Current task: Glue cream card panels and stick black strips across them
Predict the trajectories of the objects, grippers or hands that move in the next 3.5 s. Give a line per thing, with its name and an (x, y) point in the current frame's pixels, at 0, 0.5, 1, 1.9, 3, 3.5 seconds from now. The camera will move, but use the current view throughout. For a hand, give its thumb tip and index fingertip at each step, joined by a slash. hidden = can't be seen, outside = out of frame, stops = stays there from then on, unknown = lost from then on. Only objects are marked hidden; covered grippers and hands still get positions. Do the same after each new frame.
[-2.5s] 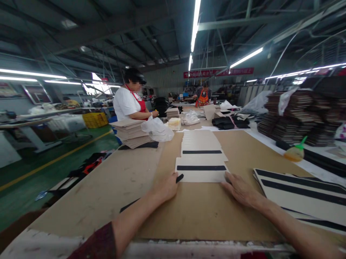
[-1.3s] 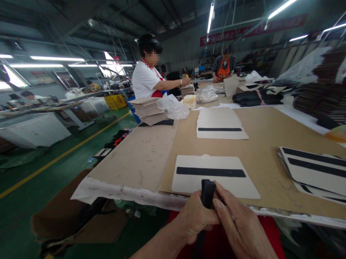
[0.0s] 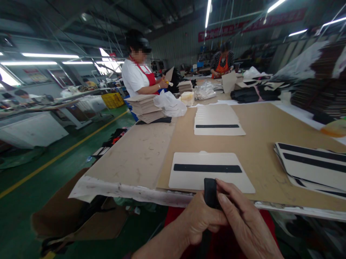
black strip: (211, 201) (210, 207) (214, 207) (215, 220) (217, 230) (228, 205)
left hand: (240, 225)/(231, 204) (233, 228)/(227, 210) (239, 227)/(234, 211) (241, 240)/(233, 216) (219, 202)/(240, 224) (234, 216)/(233, 213)
right hand: (220, 196)/(213, 180) (222, 200)/(215, 188) (225, 198)/(225, 196) (225, 201)/(223, 198) (235, 188)/(234, 188) (238, 191)/(229, 182)

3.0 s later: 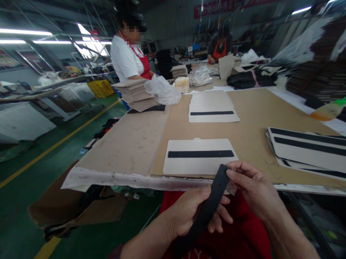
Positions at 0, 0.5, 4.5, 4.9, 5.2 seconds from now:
black strip: (208, 209) (222, 187) hidden hidden hidden
left hand: (211, 184)/(229, 202) (224, 195)/(223, 193) unknown
right hand: (226, 171)/(226, 171) (229, 173)/(221, 166) unknown

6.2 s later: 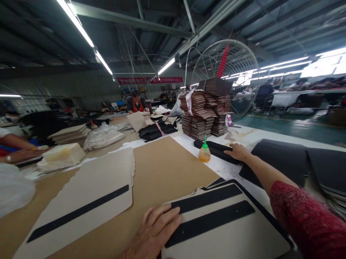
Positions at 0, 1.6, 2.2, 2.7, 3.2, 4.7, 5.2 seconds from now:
bundle of black strips: (221, 149) hidden (265, 123) hidden hidden hidden hidden
left hand: outside/(182, 220) (173, 247)/(181, 219) (169, 252)/(178, 219) unknown

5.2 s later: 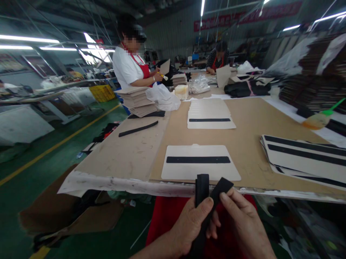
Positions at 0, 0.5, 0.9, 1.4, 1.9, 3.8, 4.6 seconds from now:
bundle of black strips: (201, 214) (194, 205) (191, 201) (192, 206) (196, 207) (140, 174) (156, 171)
black strip: (212, 207) (208, 203) (207, 198) (207, 201) (210, 203) hidden (200, 153)
left hand: (212, 197)/(219, 223) (211, 201)/(211, 201) (211, 198)/(209, 195) (208, 196)/(213, 194) (220, 203)/(216, 193) (158, 172)/(165, 167) (171, 173)/(174, 164)
right hand: (220, 195)/(218, 202) (214, 187)/(213, 191) (211, 186)/(208, 182) (211, 183)/(205, 189) (214, 186)/(211, 176) unknown

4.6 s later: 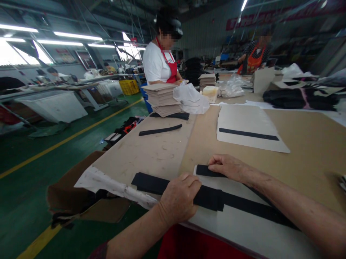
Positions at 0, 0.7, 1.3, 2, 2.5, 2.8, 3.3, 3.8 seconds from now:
bundle of black strips: (177, 191) (177, 190) (176, 189) (170, 186) (170, 185) (170, 185) (181, 178) (167, 183)
black strip: (241, 181) (239, 181) (239, 177) (239, 181) (238, 181) (238, 181) (232, 181) (237, 182)
left hand: (197, 200)/(202, 187) (199, 200)/(202, 177) (196, 198)/(202, 179) (191, 193)/(201, 177) (192, 192)/(202, 176) (193, 192)/(201, 176) (209, 188)/(214, 177) (190, 189)/(200, 179)
right hand: (210, 169)/(211, 170) (209, 170)/(209, 171) (224, 174)/(221, 166) (281, 189)/(287, 189) (281, 190)/(284, 190) (282, 190)/(280, 189) (269, 195)/(238, 176) (332, 220)/(298, 198)

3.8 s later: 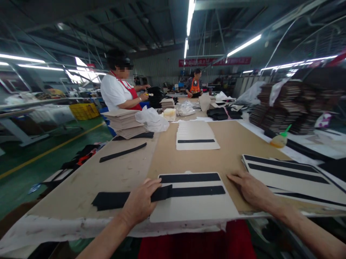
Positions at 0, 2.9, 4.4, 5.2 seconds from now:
bundle of black strips: (132, 198) (163, 157) (175, 214) (184, 217)
cream card panel: (197, 142) (196, 141) (198, 186) (198, 186)
left hand: (155, 196)/(163, 185) (183, 151)/(179, 150) (196, 217)/(189, 230) (209, 232)/(205, 231)

